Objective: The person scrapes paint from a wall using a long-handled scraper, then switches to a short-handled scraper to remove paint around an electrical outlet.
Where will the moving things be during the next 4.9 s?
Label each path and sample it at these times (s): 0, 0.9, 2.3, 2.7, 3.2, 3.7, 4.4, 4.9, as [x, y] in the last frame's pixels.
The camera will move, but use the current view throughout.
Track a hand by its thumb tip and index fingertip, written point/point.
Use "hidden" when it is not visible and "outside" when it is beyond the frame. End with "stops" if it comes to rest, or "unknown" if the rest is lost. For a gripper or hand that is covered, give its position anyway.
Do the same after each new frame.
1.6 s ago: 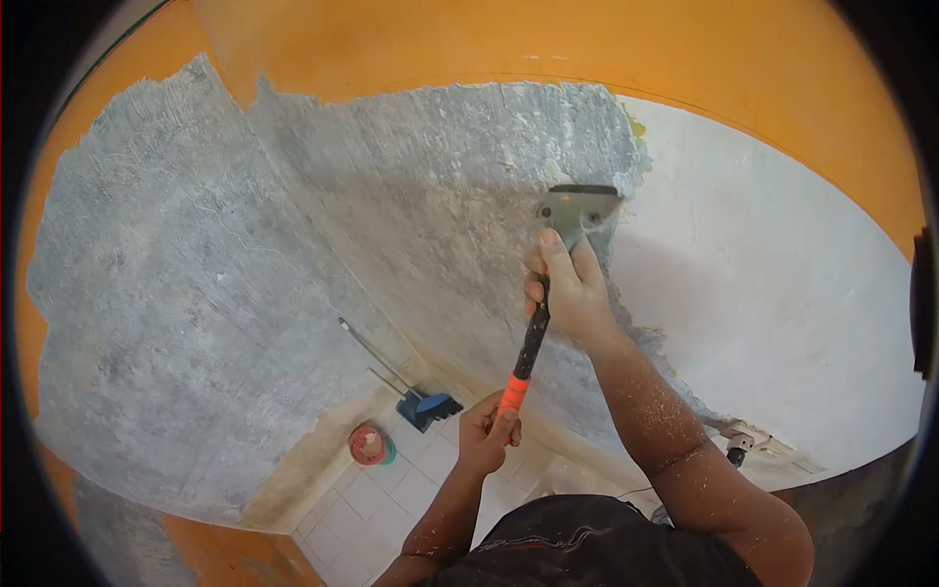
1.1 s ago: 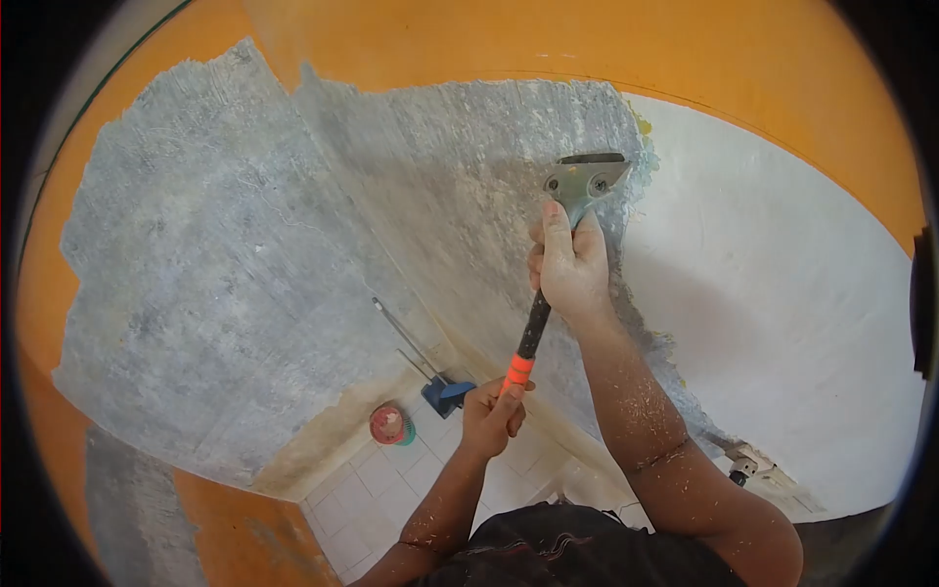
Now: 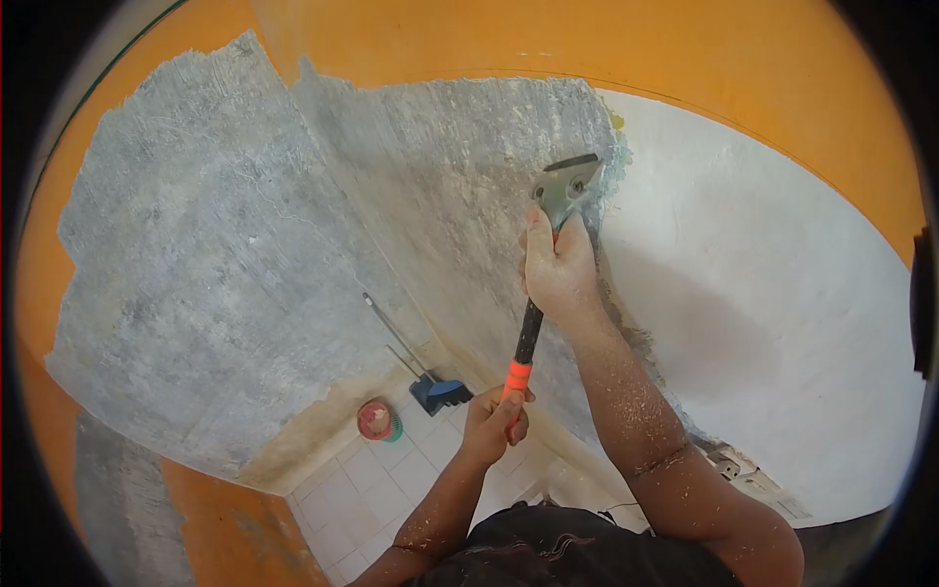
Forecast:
paint scraper with black and orange handle: [536, 304] [515, 264] [493, 228] [475, 208] [500, 243] [495, 224] [491, 225] [565, 406]
left hand: [513, 389]/[528, 399] [492, 366]/[501, 377] [477, 342]/[480, 355] [459, 312]/[473, 330] [471, 343]/[481, 355] [459, 339]/[462, 355] [458, 341]/[467, 350] [517, 477]/[517, 475]
right hand: [531, 214]/[538, 223] [518, 171]/[524, 188] [490, 140]/[491, 157] [467, 112]/[473, 133] [498, 147]/[501, 165] [510, 124]/[509, 143] [508, 117]/[509, 141] [580, 372]/[570, 376]

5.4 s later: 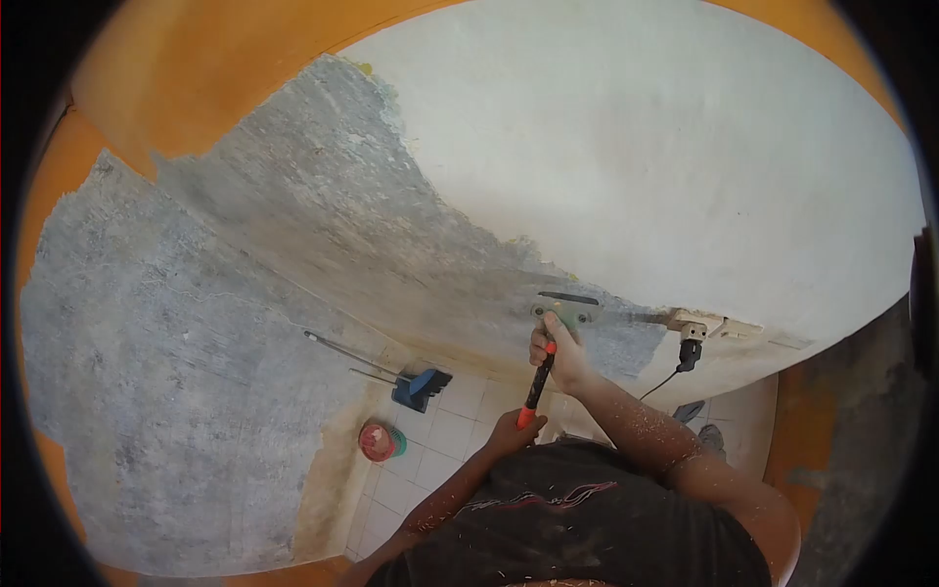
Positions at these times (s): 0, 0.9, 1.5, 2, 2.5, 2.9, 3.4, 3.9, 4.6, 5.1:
paint scraper with black and orange handle: [544, 367] [386, 256] [393, 267] [383, 256] [407, 265] [404, 262] [376, 240] [377, 236] [381, 235] [372, 228]
left hand: [545, 420]/[536, 428] [385, 343]/[407, 332] [395, 347]/[415, 349] [387, 340]/[405, 347] [405, 347]/[431, 342] [402, 345]/[433, 339] [379, 330]/[406, 337] [384, 334]/[410, 330] [379, 324]/[411, 315] [373, 319]/[412, 308]
right hand: [551, 316]/[542, 330] [350, 184]/[366, 202] [361, 193]/[377, 203] [353, 183]/[369, 190] [376, 186]/[388, 195] [374, 186]/[389, 194] [348, 167]/[370, 170] [338, 149]/[365, 164] [349, 142]/[373, 156] [329, 147]/[372, 155]

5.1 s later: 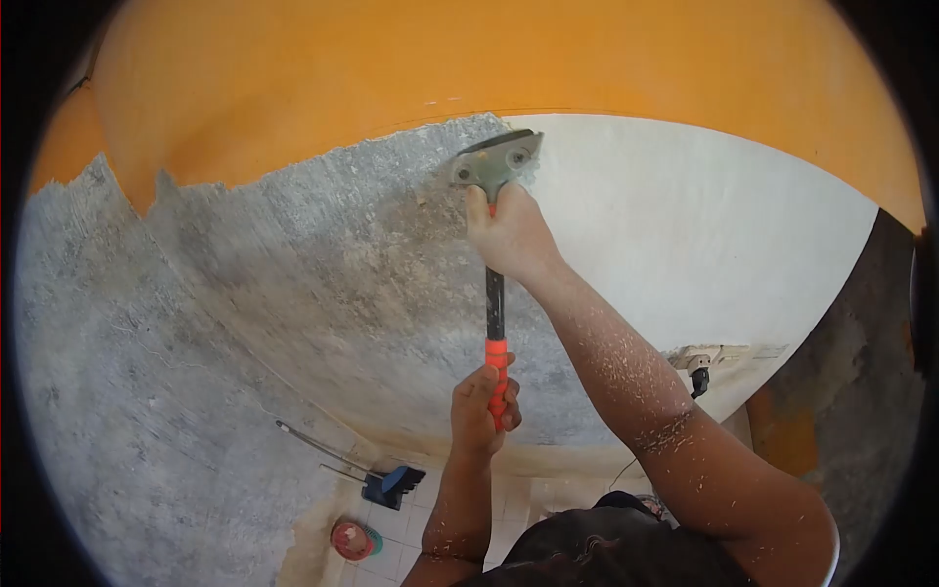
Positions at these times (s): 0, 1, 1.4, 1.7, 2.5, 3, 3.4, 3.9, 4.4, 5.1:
paint scraper with black and orange handle: [494, 279] [615, 437] [616, 421] [616, 432] [622, 412] [623, 424] [619, 423] stops
left hand: [487, 366]/[509, 360] [613, 475]/[600, 488] [611, 463]/[599, 476] [610, 472]/[599, 486] [621, 449]/[607, 464] [620, 463]/[607, 475] [615, 464]/[603, 477] [613, 463]/[605, 477] [612, 463]/[603, 475] [617, 457]/[606, 470]
right hand: [473, 196]/[495, 214] [636, 378]/[626, 401] [638, 361]/[627, 387] [635, 370]/[628, 395] [637, 350]/[634, 378] [636, 360]/[634, 386] [634, 359]/[630, 386] [634, 355]/[629, 380] stops

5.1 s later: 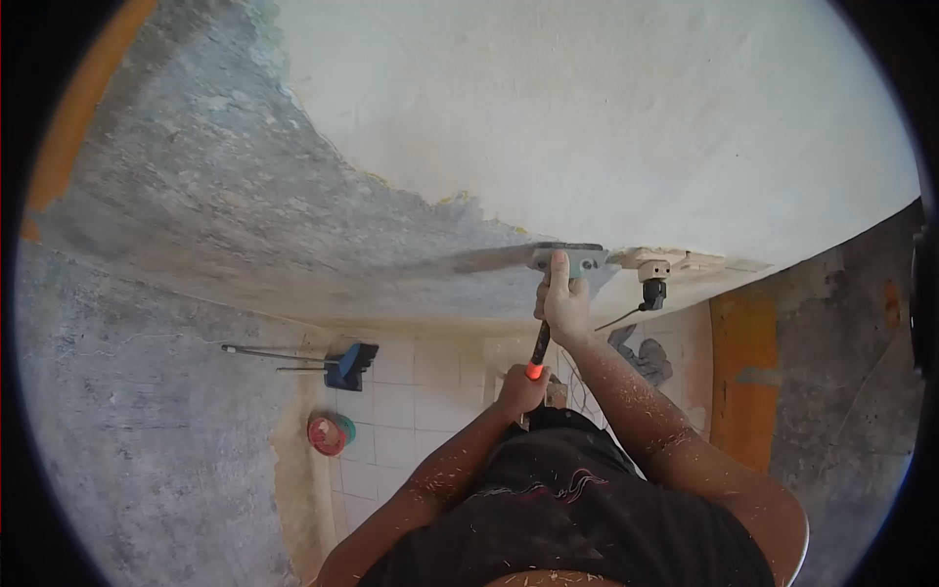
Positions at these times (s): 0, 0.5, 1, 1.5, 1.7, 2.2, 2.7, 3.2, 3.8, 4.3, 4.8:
paint scraper with black and orange handle: [546, 327] [541, 323] [534, 320] [528, 323] [533, 313] [539, 318] [543, 320] [542, 323] [540, 325] [519, 356] [520, 329]
left hand: [547, 368]/[535, 381] [538, 368]/[527, 379] [530, 371]/[519, 382] [525, 371]/[513, 383] [527, 358]/[514, 370] [537, 361]/[524, 373] [538, 368]/[524, 381] [538, 371]/[528, 383] [538, 377]/[525, 388] [511, 407]/[504, 422] [505, 381]/[503, 397]
right hand: [560, 252]/[552, 286] [560, 254]/[551, 287] [553, 249]/[542, 285] [547, 254]/[537, 289] [555, 241]/[544, 277] [557, 247]/[548, 287] [562, 247]/[551, 285] [561, 252]/[556, 288] [559, 250]/[552, 285] [525, 307]/[523, 323] [501, 281]/[525, 290]

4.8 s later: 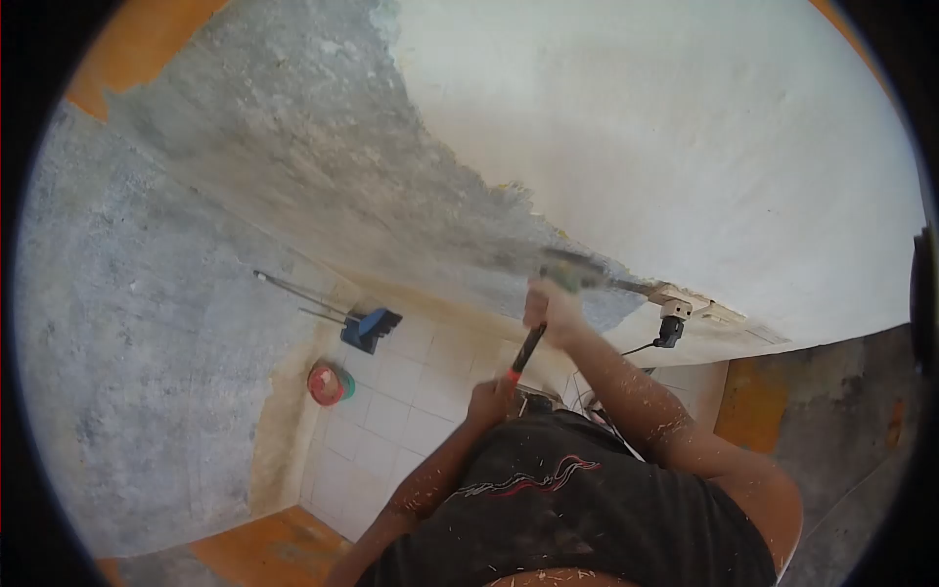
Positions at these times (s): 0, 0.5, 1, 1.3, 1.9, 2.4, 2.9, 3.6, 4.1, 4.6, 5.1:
paint scraper with black and orange handle: [538, 329] [537, 316] [532, 329] [531, 323] [524, 318] [531, 326] [511, 310] [503, 307] [511, 325] [496, 299] [496, 305]
left hand: [510, 376]/[503, 390] [509, 367]/[508, 389] [509, 379]/[501, 396] [506, 378]/[502, 389] [498, 377]/[497, 383] [514, 375]/[508, 392] [494, 357]/[494, 384] [482, 362]/[483, 383] [497, 369]/[500, 397] [484, 350]/[480, 381] [492, 375]/[473, 386]
right hand: [533, 277]/[553, 291] [530, 273]/[549, 281] [526, 282]/[546, 290] [523, 281]/[543, 288] [516, 271]/[539, 280] [517, 285]/[537, 289] [501, 267]/[525, 275] [494, 261]/[513, 271] [496, 275]/[508, 285] [479, 254]/[502, 264] [488, 262]/[509, 272]

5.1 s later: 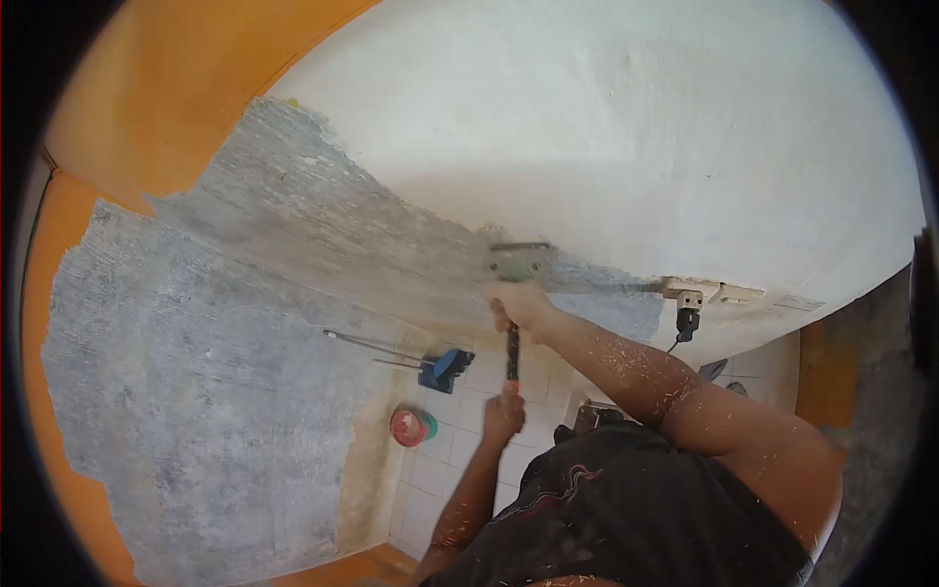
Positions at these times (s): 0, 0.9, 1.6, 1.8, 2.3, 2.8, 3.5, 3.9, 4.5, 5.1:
paint scraper with black and orange handle: [514, 330] [509, 330] [509, 321] [508, 323] [524, 337] [499, 319] [507, 337] [506, 327] [503, 321] [483, 301]
left hand: [526, 394]/[515, 407] [516, 377]/[525, 402] [516, 373]/[521, 398] [517, 377]/[514, 397] [523, 384]/[536, 415] [500, 370]/[509, 396] [510, 386]/[515, 416] [505, 377]/[516, 398] [508, 368]/[512, 395] [490, 355]/[494, 381]
right hand: [489, 295]/[508, 300] [477, 295]/[496, 297] [473, 287]/[493, 291] [473, 288]/[493, 294] [487, 300]/[510, 302] [455, 279]/[479, 287] [467, 295]/[491, 299] [463, 284]/[487, 288] [457, 283]/[477, 288] [432, 261]/[461, 265]

